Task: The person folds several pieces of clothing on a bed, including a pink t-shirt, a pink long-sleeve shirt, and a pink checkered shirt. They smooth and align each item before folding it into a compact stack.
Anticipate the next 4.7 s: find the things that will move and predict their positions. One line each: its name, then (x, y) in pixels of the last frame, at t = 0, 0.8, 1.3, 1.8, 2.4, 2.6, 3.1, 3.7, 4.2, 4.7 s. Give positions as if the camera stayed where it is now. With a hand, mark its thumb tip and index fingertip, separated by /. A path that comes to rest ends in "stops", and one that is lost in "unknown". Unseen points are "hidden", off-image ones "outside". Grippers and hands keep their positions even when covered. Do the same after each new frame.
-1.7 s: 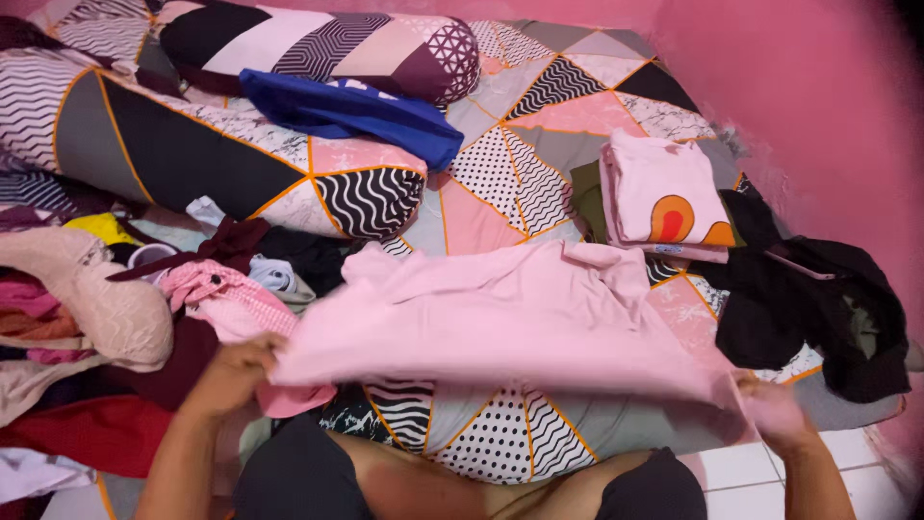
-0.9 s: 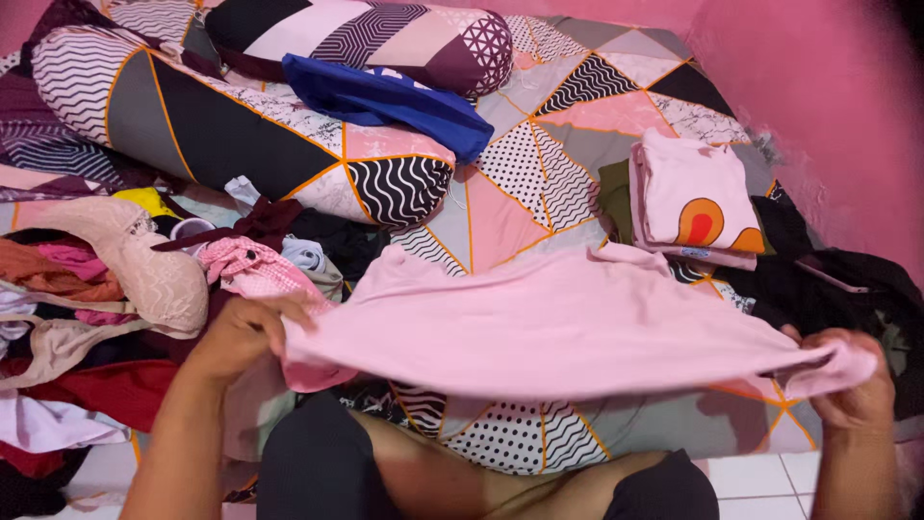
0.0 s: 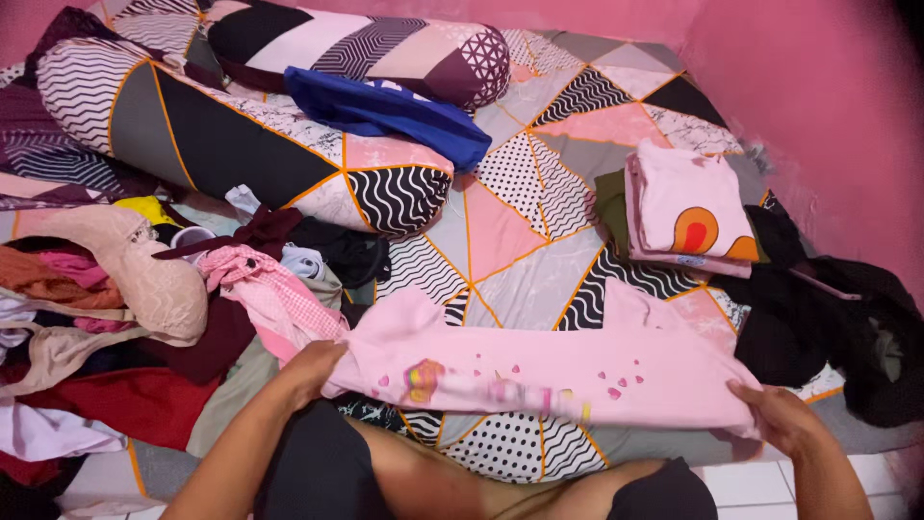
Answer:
light pink printed t-shirt: (541, 368) (543, 285) (557, 245) (544, 323) (545, 344) (529, 336) (543, 332) (537, 353) stops
left hand: (350, 350)/(362, 357) (321, 187)/(328, 193) (339, 226)/(335, 240) (354, 343)/(338, 341) (408, 340)/(386, 316) (454, 302)/(449, 268) (422, 223)/(424, 220) (373, 340)/(381, 323) (400, 295)/(398, 284) (430, 327)/(437, 295)
right hand: (728, 381)/(717, 392) (793, 237)/(769, 241) (802, 282)/(793, 299) (734, 362)/(737, 377) (696, 332)/(706, 318) (631, 290)/(626, 257) (671, 283)/(684, 284) (732, 377)/(731, 364) (684, 309)/(688, 297) (673, 323)/(687, 299)

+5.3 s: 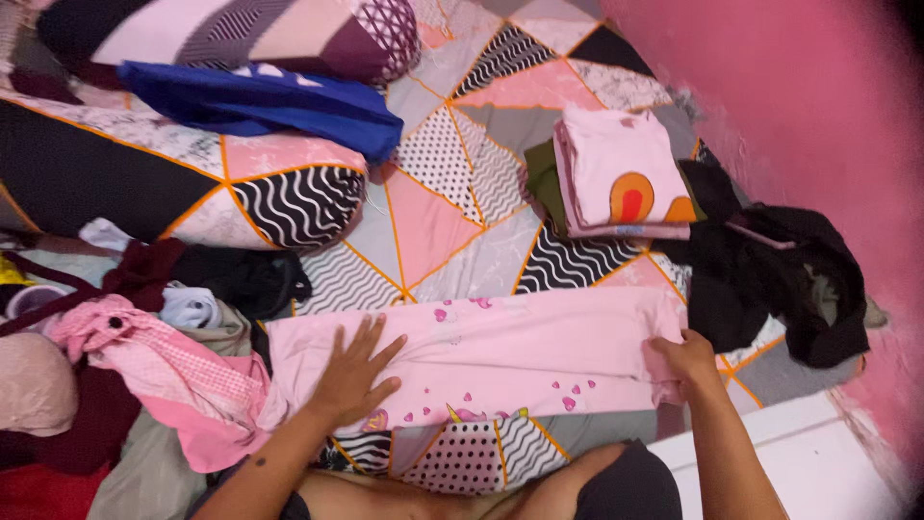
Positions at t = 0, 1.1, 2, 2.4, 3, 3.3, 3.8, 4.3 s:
light pink printed t-shirt: (484, 358) (388, 381) (290, 392) (268, 328) (405, 359) (449, 354) (672, 151) (670, 111)
left hand: (399, 379)/(402, 333) (441, 360)/(420, 340) (328, 352)/(313, 344) (345, 315)/(362, 314) (414, 345)/(387, 314) (446, 334)/(416, 329) (583, 197)/(570, 177) (624, 168)/(609, 134)
right hand: (650, 337)/(676, 328) (517, 344)/(531, 325) (399, 336)/(401, 317) (435, 328)/(412, 306) (489, 342)/(521, 315) (486, 354)/(488, 354) (663, 202)/(671, 178) (634, 149)/(642, 127)

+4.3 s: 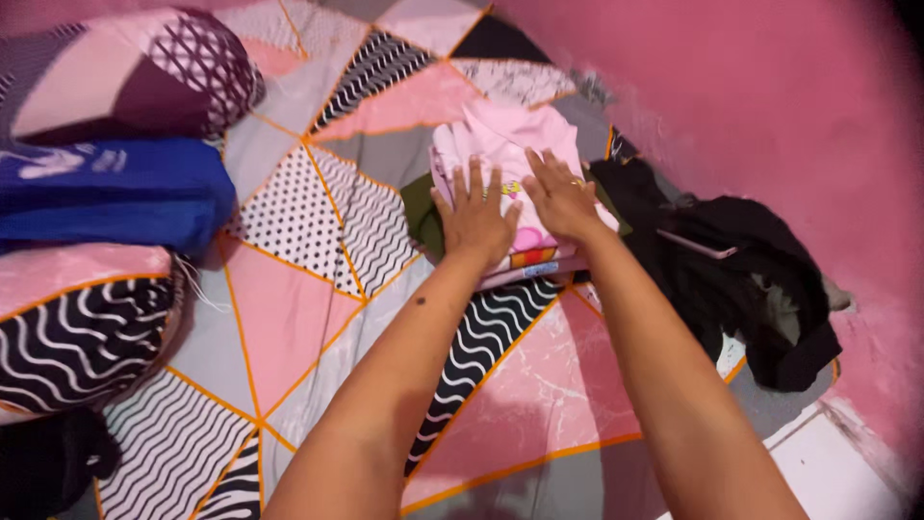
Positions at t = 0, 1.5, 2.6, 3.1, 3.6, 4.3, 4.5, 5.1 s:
light pink printed t-shirt: (520, 173) (496, 231) stops
pink checkered shirt: outside outside outside outside (127, 392) outside outside outside
left hand: (518, 208)/(494, 167) outside/(173, 502) outside outside outside outside unknown
right hand: (528, 181)/(533, 150) outside/(322, 478) outside outside (193, 250)/(196, 227) (582, 310)/(561, 285) (733, 294)/(701, 268) (717, 302)/(701, 294)

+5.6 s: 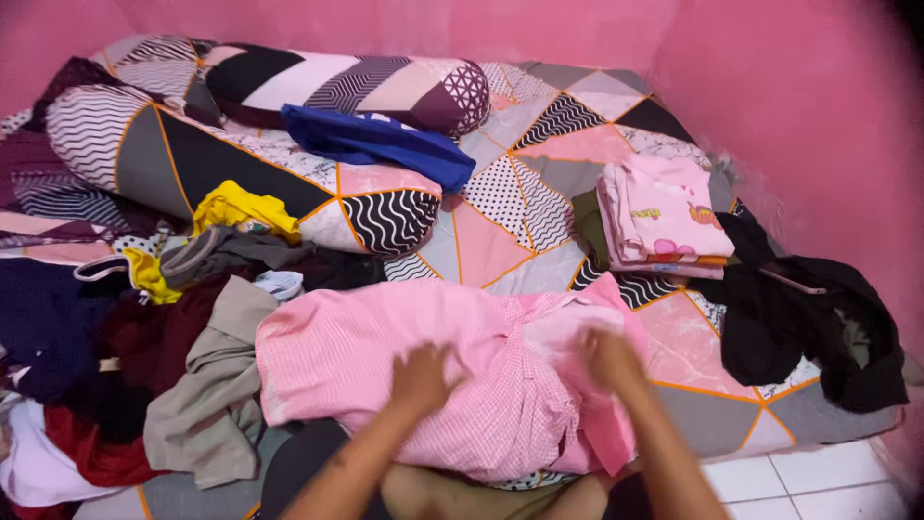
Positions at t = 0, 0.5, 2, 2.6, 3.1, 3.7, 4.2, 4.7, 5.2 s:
pink checkered shirt: (469, 373) (483, 378) (500, 419) stops
left hand: (465, 377)/(446, 344) (428, 398)/(430, 388) (514, 396)/(506, 388) (521, 391)/(517, 386) (522, 395)/(520, 389) (526, 401)/(525, 390) (528, 397)/(522, 390) (524, 401)/(522, 395) (518, 401)/(518, 406)
right hand: (581, 340)/(580, 338) (618, 324)/(625, 318) (519, 398)/(530, 403) (532, 395)/(536, 388) (537, 395)/(546, 386) (539, 391)/(543, 383) (539, 394)/(548, 374) (536, 397)/(557, 378) (520, 417)/(544, 382)

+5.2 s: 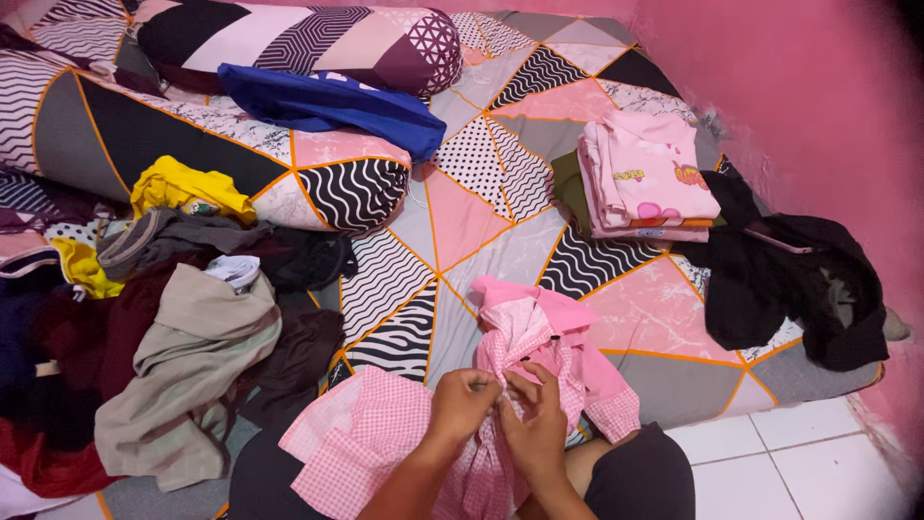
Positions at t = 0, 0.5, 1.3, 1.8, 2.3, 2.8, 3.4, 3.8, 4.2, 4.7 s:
left hand: (497, 386)/(498, 391) (499, 388)/(498, 395) (499, 384)/(499, 389) (493, 389)/(492, 388) (497, 365)/(491, 367) (507, 355)/(502, 349) (502, 372)/(500, 363) (498, 371)/(503, 369) (502, 369)/(503, 368) (502, 370)/(507, 380)
right hand: (500, 403)/(525, 365) (511, 393)/(530, 370) (515, 385)/(526, 374) (516, 383)/(526, 371) (518, 381)/(518, 370) (523, 349)/(522, 347) (524, 362)/(520, 363) (518, 371)/(513, 376) (512, 378)/(513, 367) (517, 384)/(511, 372)

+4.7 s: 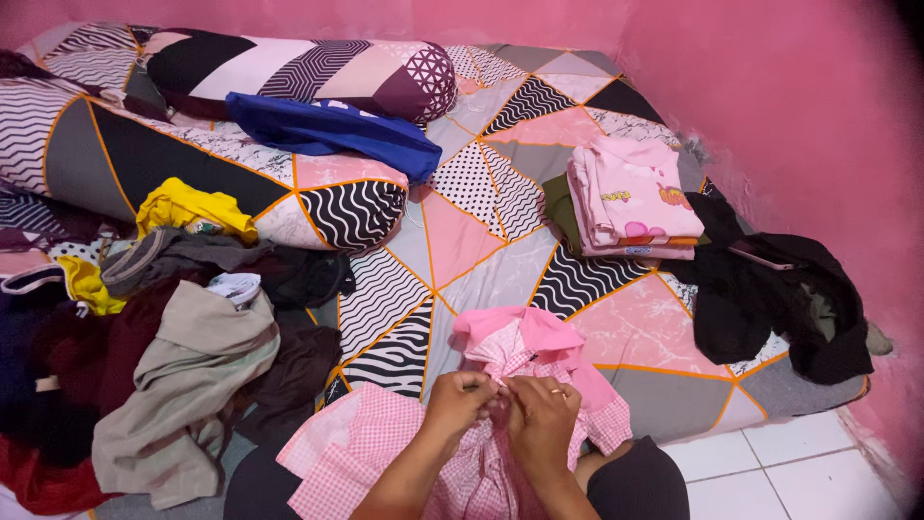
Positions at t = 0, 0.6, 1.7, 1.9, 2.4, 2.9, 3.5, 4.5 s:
left hand: (498, 381)/(504, 391) (493, 363)/(491, 370) (502, 352)/(493, 344) (497, 351)/(489, 343) (501, 357)/(493, 356) (497, 364)/(492, 361) (506, 375)/(504, 371) (498, 376)/(498, 376)
right hand: (513, 394)/(507, 382) (509, 401)/(506, 394) (527, 357)/(528, 354) (525, 360)/(523, 360) (515, 367)/(518, 362) (515, 373)/(518, 367) (518, 378)/(520, 369) (517, 379)/(511, 370)

